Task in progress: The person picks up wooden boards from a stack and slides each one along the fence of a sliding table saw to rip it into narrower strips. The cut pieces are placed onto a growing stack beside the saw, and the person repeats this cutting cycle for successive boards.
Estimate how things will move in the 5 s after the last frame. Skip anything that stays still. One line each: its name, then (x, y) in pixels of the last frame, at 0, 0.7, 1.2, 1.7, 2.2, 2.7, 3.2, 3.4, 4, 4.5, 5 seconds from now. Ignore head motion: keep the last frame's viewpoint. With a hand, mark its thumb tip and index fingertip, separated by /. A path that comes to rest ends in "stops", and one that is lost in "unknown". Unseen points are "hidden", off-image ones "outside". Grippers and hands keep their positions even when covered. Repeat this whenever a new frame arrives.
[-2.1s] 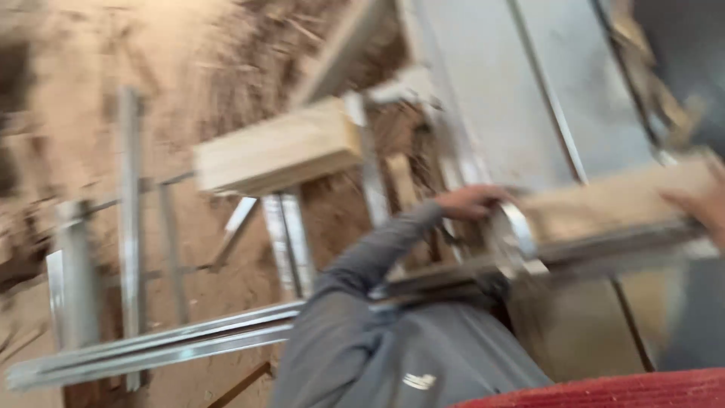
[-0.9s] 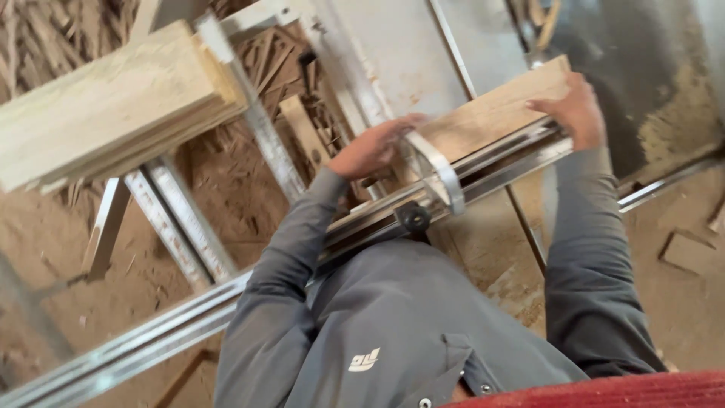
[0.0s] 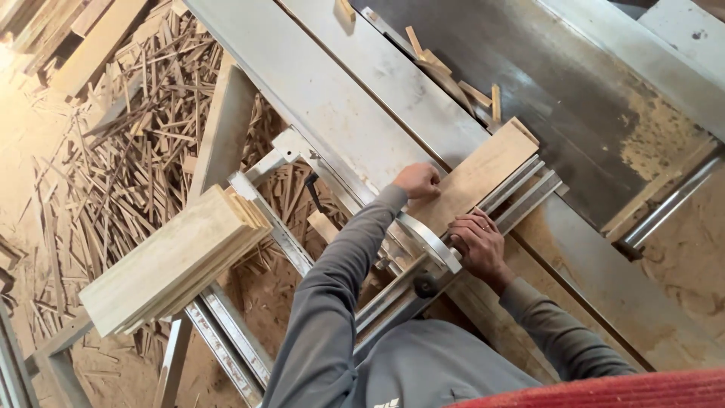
pale wooden board: (476, 178) (446, 150) (420, 135) (403, 117) (411, 114) (405, 113) (407, 112) (439, 75) (400, 108) (405, 129) (407, 131)
sliding saw table with metal fence: (470, 227) (442, 193) (418, 165) (400, 146) stops
left hand: (440, 193)/(438, 184) (414, 170)/(411, 161) (394, 149)/(392, 141) (382, 131)/(380, 124) (384, 129)/(387, 114) (382, 134)/(390, 117) (388, 126)/(392, 112) (394, 104)/(398, 87) (373, 119)/(387, 108) (373, 149)/(384, 121) (381, 144)/(377, 135)
right hand: (451, 233)/(451, 230) (419, 199)/(422, 198) (396, 175)/(398, 174) (378, 162)/(382, 158) (378, 164)/(381, 157) (376, 158)/(378, 155) (414, 131)/(427, 117) (419, 108)/(429, 90) (416, 130)/(416, 94) (436, 92)/(450, 81) (434, 98)/(454, 86)

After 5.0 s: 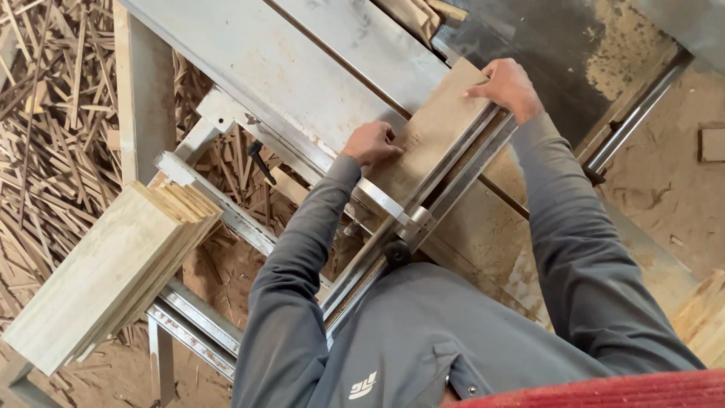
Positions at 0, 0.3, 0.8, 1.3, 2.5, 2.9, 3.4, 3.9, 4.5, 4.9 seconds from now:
pale wooden board: (431, 134) (434, 132) (435, 123) (402, 105) (390, 66) (398, 61) (406, 66) (411, 78) (408, 88) (409, 84)
sliding saw table with metal fence: (447, 181) (447, 181) (444, 176) (409, 151) (399, 112) (408, 109) (417, 113) (429, 120) (433, 128) (433, 126)
left hand: (401, 153)/(392, 139) (403, 152)/(392, 139) (401, 150)/(389, 136) (373, 130)/(364, 115) (368, 93)/(356, 81) (374, 90)/(363, 77) (380, 93)/(368, 83) (381, 98)/(371, 84) (377, 104)/(369, 91) (379, 103)/(366, 93)
right hand: (461, 94)/(481, 74) (462, 97)/(483, 78) (411, 148)/(416, 137) (379, 123)/(385, 114) (371, 95)/(380, 101) (376, 92)/(384, 97) (361, 47)/(361, 25) (377, 22)/(381, 10) (376, 9)/outside (398, 7)/outside

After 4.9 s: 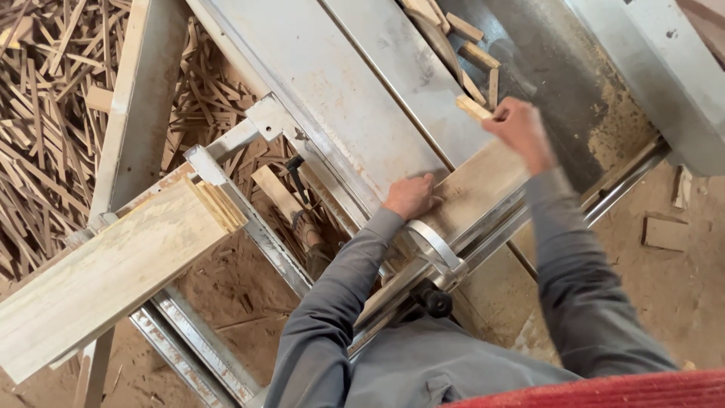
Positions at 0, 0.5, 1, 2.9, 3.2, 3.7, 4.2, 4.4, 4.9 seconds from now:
pale wooden board: (473, 190) (474, 184) (462, 169) (113, 217) stops
small wooden offcut: (475, 110) (536, 84) hidden hidden hidden hidden hidden hidden hidden
sliding saw table with metal fence: (485, 232) (484, 226) (465, 208) (455, 259) (460, 253) (468, 232) (464, 215) stops
left hand: (439, 200)/(427, 185) (436, 198)/(427, 186) (432, 200)/(419, 171) unknown
right hand: (482, 123)/(494, 118) (552, 83)/(560, 78) (564, 18)/outside (378, 366)/(398, 349) outside outside outside outside outside

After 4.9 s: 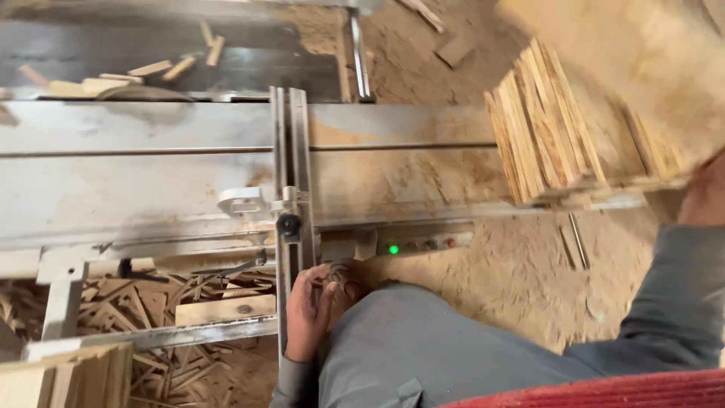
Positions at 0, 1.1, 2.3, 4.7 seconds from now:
yellowish wooden board: (629, 62) (272, 72) outside (233, 87)
metal flip stop: (244, 202) (244, 202) (238, 201) (258, 206)
left hand: (333, 282)/(324, 265) (234, 150)/(210, 140) (197, 189)/(162, 182) (225, 159)/(207, 142)
right hand: (687, 136)/(713, 126) outside outside (229, 38)/(213, 9)

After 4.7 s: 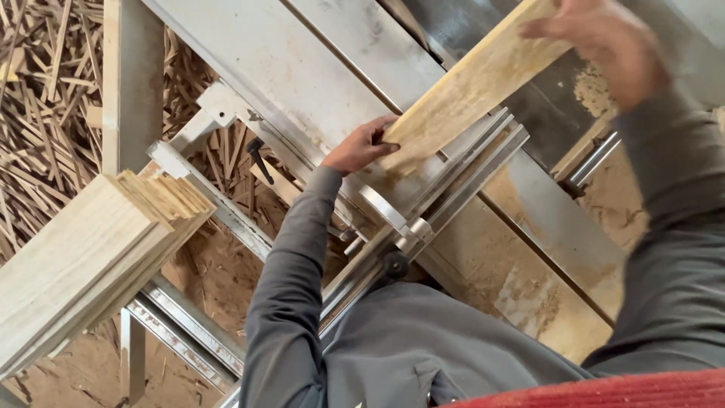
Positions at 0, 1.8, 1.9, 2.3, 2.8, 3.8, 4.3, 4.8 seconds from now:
yellowish wooden board: (470, 91) (446, 147) (437, 153) (435, 157) (447, 142) stops
sliding saw table with metal fence: (447, 193) (447, 193) (447, 193) (447, 193) (464, 180) (456, 196) (449, 198) (448, 201)
metal flip stop: (383, 209) (407, 228) (409, 228) (393, 222) stops
left hand: (398, 148)/(399, 115) (367, 209)/(379, 190) (364, 208)/(379, 188) (348, 207)/(368, 180) (397, 174)/(396, 160) (408, 176)/(407, 147) (401, 175)/(399, 148) (401, 170)/(397, 145)

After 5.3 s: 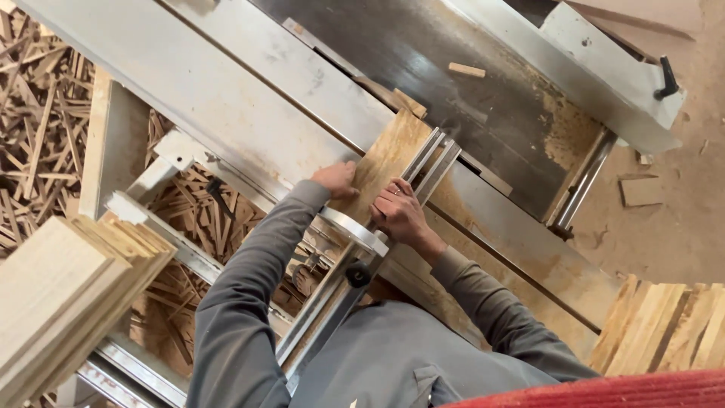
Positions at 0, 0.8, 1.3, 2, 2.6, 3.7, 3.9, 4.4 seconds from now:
yellowish wooden board: (385, 164) (420, 120) (382, 144) (385, 168) (394, 154) (385, 162) (384, 164) (379, 168)
left hand: (359, 197)/(350, 172) (383, 155)/(380, 139) (359, 153)/(368, 140) (353, 197)/(358, 168) (365, 188)/(361, 175) (360, 190)/(350, 178) (358, 192)/(347, 178) (353, 191)/(342, 173)
right hand: (371, 205)/(380, 210) (415, 160)/(424, 142) (408, 152)/(402, 128) (412, 136)/(417, 122) (417, 133)/(422, 118) (367, 185)/(369, 175) (366, 185)/(369, 177) (371, 191)/(381, 195)

